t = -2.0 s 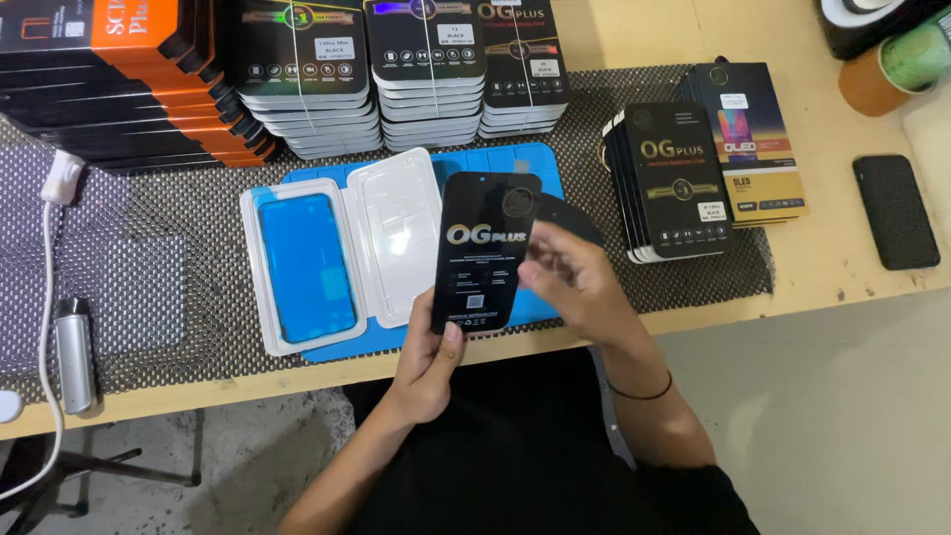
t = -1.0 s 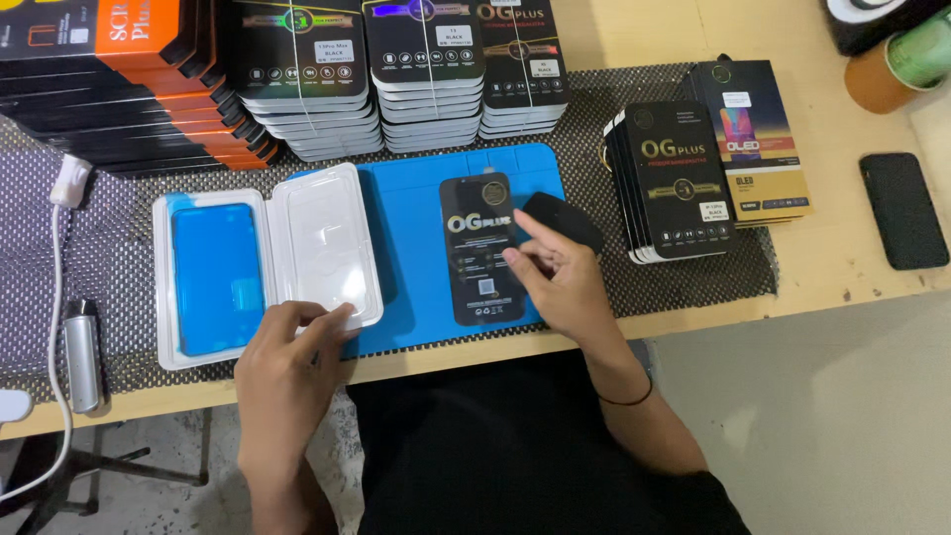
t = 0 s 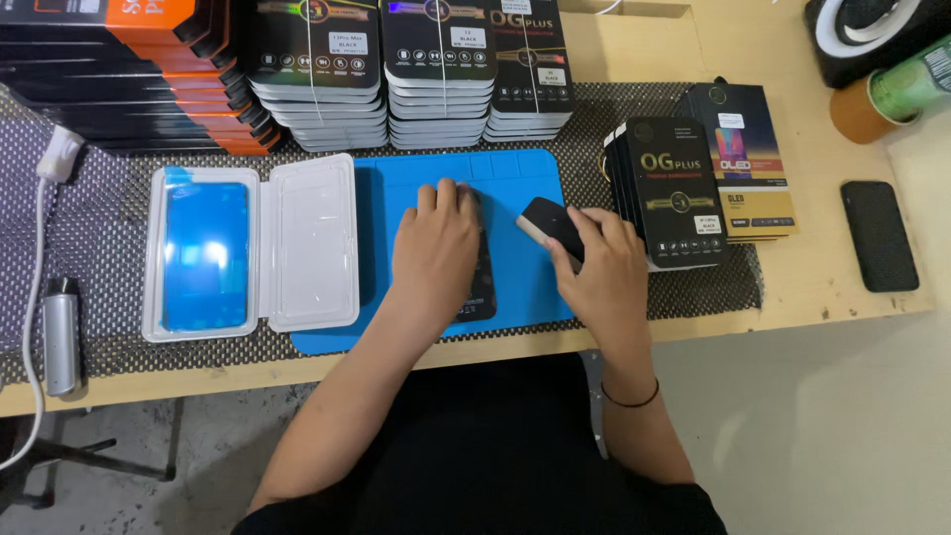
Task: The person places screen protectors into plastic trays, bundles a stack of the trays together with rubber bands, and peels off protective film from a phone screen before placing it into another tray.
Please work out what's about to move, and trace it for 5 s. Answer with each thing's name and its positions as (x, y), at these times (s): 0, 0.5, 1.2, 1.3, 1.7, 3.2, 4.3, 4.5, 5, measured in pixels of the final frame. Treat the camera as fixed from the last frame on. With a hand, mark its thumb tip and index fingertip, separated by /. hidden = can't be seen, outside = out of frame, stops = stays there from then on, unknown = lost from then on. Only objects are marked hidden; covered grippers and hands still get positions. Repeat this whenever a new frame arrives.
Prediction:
phone screen with OG Plus protector: (475, 267) (462, 266) (460, 253) (460, 253) (461, 251) (460, 260) (459, 248) (461, 250) (456, 260)
black squeegee with felt edge: (551, 227) (545, 251) (478, 309) (478, 309) (478, 306) (462, 308) (446, 267) (446, 273) (461, 216)
left hand: (462, 239)/(456, 202) (452, 212)/(454, 190) (452, 181)/(458, 179) (453, 179)/(458, 179) (460, 180)/(464, 170) (461, 183)/(475, 150) (470, 179)/(476, 152) (473, 179)/(476, 155) (449, 172)/(462, 135)
right hand: (551, 240)/(569, 211) (548, 257)/(545, 227) (505, 309)/(483, 315) (507, 309)/(483, 316) (505, 310)/(486, 317) (486, 311)/(462, 318) (476, 272)/(454, 276) (475, 275)/(461, 283) (475, 221)/(449, 226)

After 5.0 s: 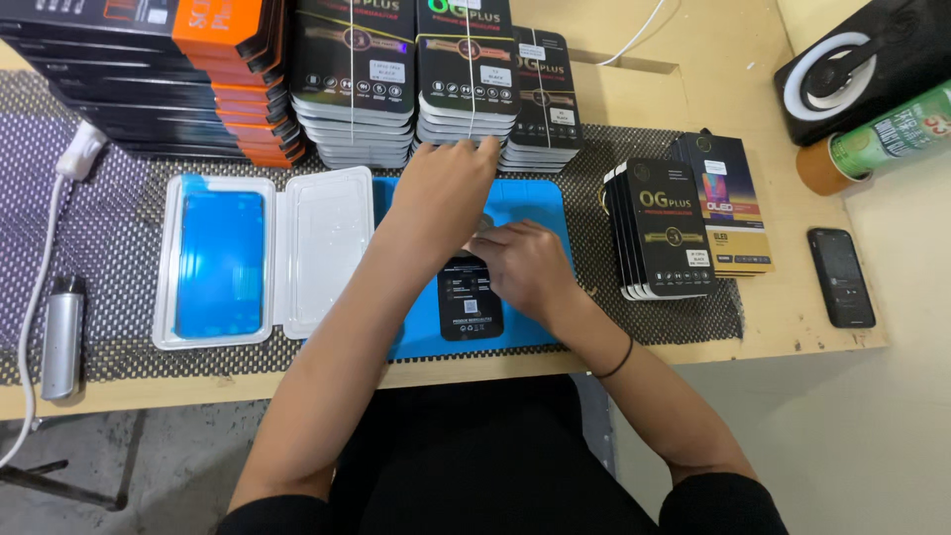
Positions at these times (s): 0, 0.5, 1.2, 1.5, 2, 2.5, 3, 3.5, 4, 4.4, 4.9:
black squeegee with felt edge: (478, 238) (455, 221) (553, 251) (566, 253) (566, 253) (566, 253) (548, 254) (500, 303) (500, 308) stops
left hand: (468, 197)/(483, 163) (481, 321)/(465, 310) (507, 331)/(473, 298) (514, 342)/(468, 306) (507, 347)/(474, 299) (481, 342)/(475, 305) (460, 329)/(465, 302) (457, 341)/(453, 297) (459, 343)/(453, 295) (458, 346)/(455, 297) (439, 354)/(451, 297)
right hand: (489, 243)/(464, 247) (479, 218)/(454, 219) (557, 258)/(563, 221) (519, 289)/(506, 272) (515, 298)/(491, 268) (515, 286)/(510, 259) (537, 269)/(552, 239) (491, 304)/(465, 278) (493, 311)/(464, 289) (495, 324)/(466, 304) (491, 323)/(461, 304)

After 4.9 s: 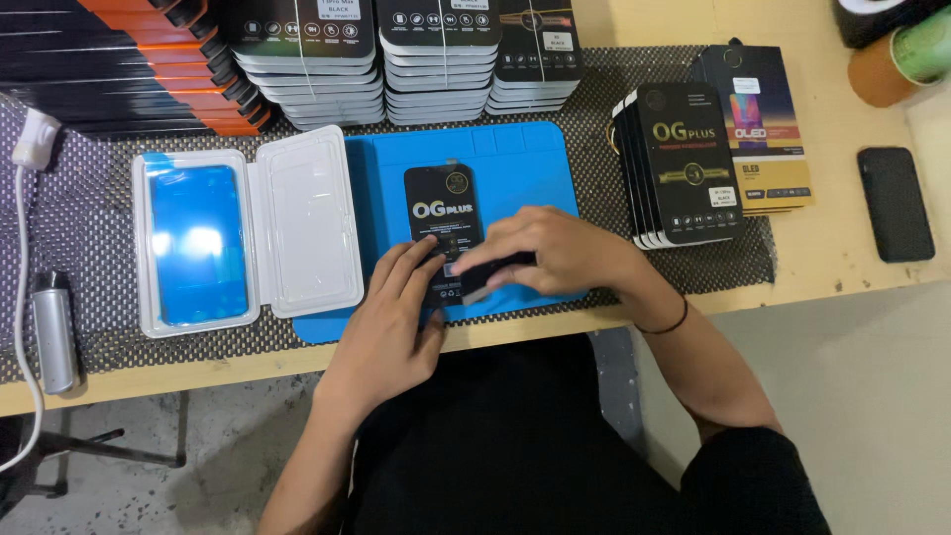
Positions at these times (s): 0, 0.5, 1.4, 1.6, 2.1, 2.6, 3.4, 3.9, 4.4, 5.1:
phone screen with OG Plus protector: (444, 233) (446, 235) (445, 228) (441, 221) (445, 216) (451, 238) (438, 256) (435, 255) (452, 260) (450, 259)
black squeegee with felt edge: (490, 275) (454, 291) (570, 231) (571, 229) (586, 245) stops
left hand: (433, 322)/(442, 261) (419, 335)/(438, 263) (497, 265)/(450, 230) (474, 263)/(440, 224) (415, 276)/(386, 193) (439, 264)/(428, 225) (466, 263)/(418, 242) (463, 266)/(411, 242) (463, 281)/(426, 239) (461, 278)/(421, 233)
right hand: (485, 287)/(451, 269) (459, 290)/(424, 273) (560, 236)/(568, 191) (560, 235)/(569, 194) (515, 263)/(509, 212) (468, 274)/(487, 223) (490, 251)/(476, 278) (508, 253)/(478, 267) (478, 266)/(488, 270) (478, 260)/(489, 267)

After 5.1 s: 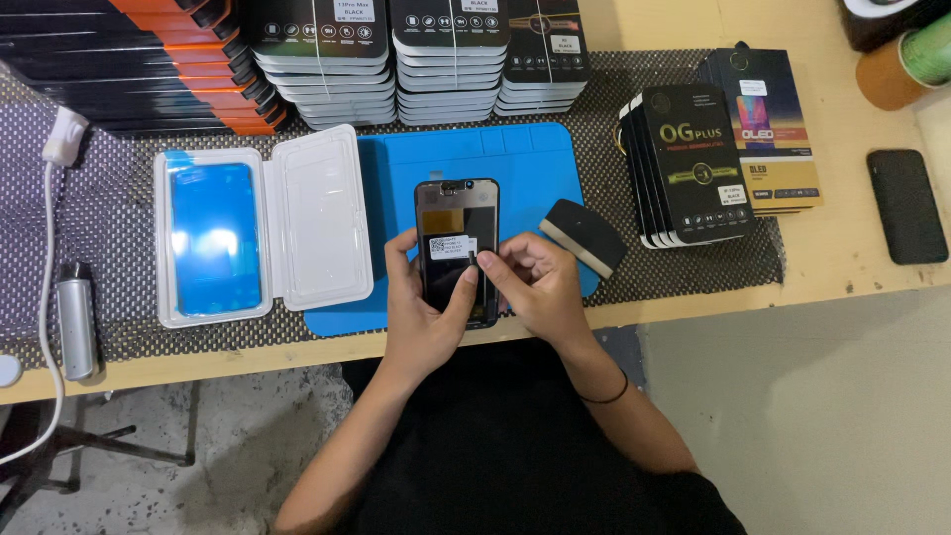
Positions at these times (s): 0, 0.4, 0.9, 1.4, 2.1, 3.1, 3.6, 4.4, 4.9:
phone screen with OG Plus protector: (458, 254) (457, 257) (476, 240) (512, 217) (546, 221) (486, 229) stops
white clamshell tray with black OG Plus cover: (269, 227) (269, 227) (269, 227) (286, 226) (417, 237) (426, 237) stops
left hand: (469, 273)/(430, 228) (465, 276)/(429, 231) (367, 282)/(315, 227) (193, 281)/(155, 259) (331, 277)/(325, 248) (326, 252)/(316, 234) (326, 251)/(319, 234) stops
right hand: (485, 256)/(496, 264) (487, 262)/(496, 266) (515, 258)/(507, 237) (541, 237)/(545, 193) (556, 268)/(540, 205) (496, 252)/(510, 174) (486, 253)/(508, 176) (477, 254)/(494, 209) (498, 227)/(480, 172)

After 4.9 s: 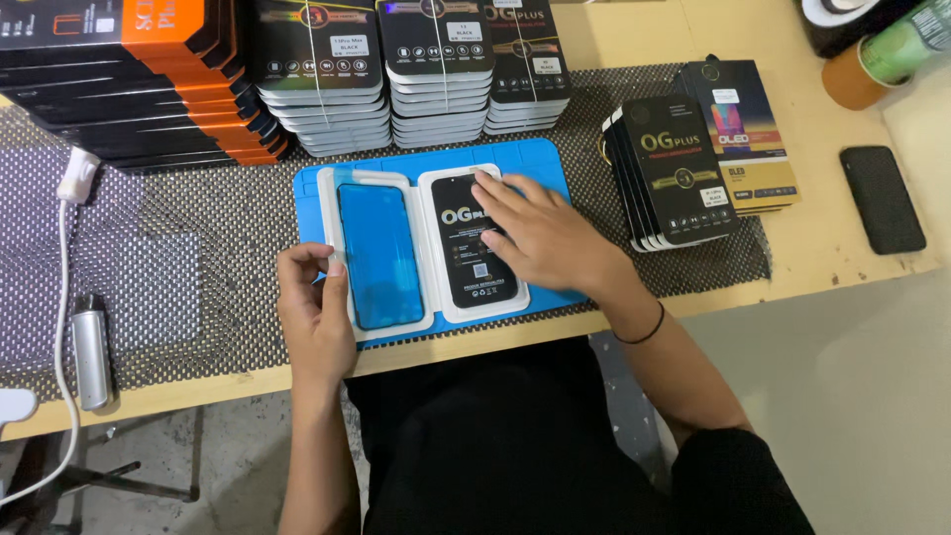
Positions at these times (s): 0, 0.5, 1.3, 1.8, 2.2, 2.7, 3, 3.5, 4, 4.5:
white clamshell tray with black OG Plus cover: (422, 250) (421, 249) (431, 245) (481, 228) (480, 232) (477, 235) (479, 235) (479, 237) (479, 235) (552, 217)
black squeegee with felt edge: (585, 242) (585, 242) (575, 239) (572, 235) (620, 227) stops
left hand: (330, 264)/(325, 252) (330, 263)/(327, 252) (347, 275)/(328, 250) (502, 287)/(491, 244) (505, 286)/(504, 260) (505, 288)/(505, 261) (491, 276)/(480, 249) (465, 260)/(429, 229) (453, 267)/(432, 226) (524, 251)/(504, 210)
right hand: (490, 235)/(470, 184) (483, 244)/(468, 194) (564, 274)/(559, 229) (564, 262)/(553, 228) (517, 258)/(502, 217) (512, 239)/(498, 194) (512, 240)/(497, 198) (509, 239)/(506, 194) (509, 239)/(508, 195) (583, 221)/(583, 183)

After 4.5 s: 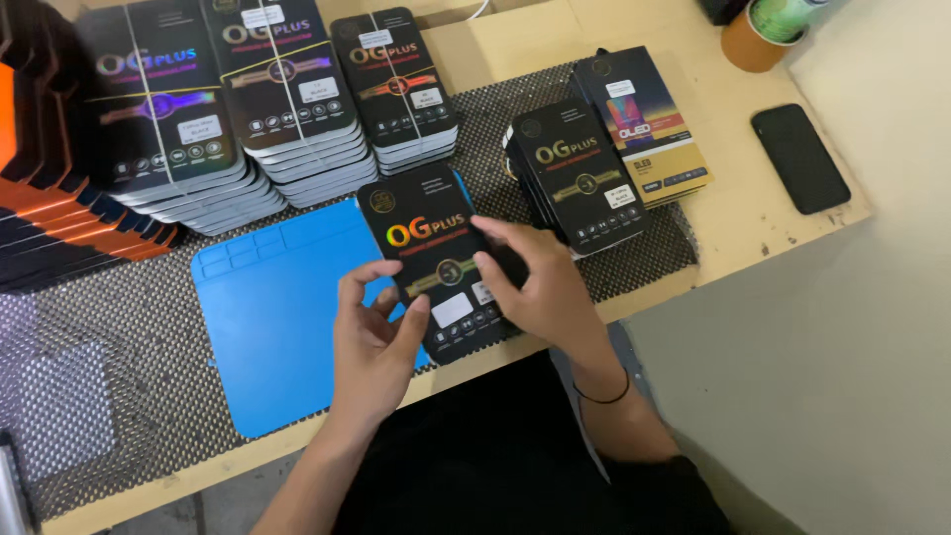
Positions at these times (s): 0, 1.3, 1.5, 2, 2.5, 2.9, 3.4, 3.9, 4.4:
white clamshell tray with black OG Plus cover: (440, 262) (579, 163) (577, 159) (478, 189) (361, 321) stops
small stack of black OG Plus trays: (575, 178) (570, 169) (569, 165) (472, 178) (351, 282) (343, 287) (345, 282) stops
pale rubber band: hidden hidden hidden hidden (507, 179) (507, 179) (510, 161) (472, 157) (435, 212)
yellow rubber band: hidden hidden hidden hidden (508, 181) (508, 181) (512, 162) (486, 151) (492, 170)
left hand: (423, 300)/(394, 262) (576, 210)/(521, 179) (568, 220)/(521, 173) (484, 214)/(428, 171) (351, 338)/(295, 281) (360, 343)/(290, 280) stops
right hand: (475, 258)/(468, 219) (600, 203)/(632, 208) (588, 212)/(625, 210) (493, 266)/(553, 210) (377, 344)/(380, 265) (447, 296)/(415, 252) (508, 174)/(510, 174) (506, 138)/(505, 138) (503, 144)/(497, 153)

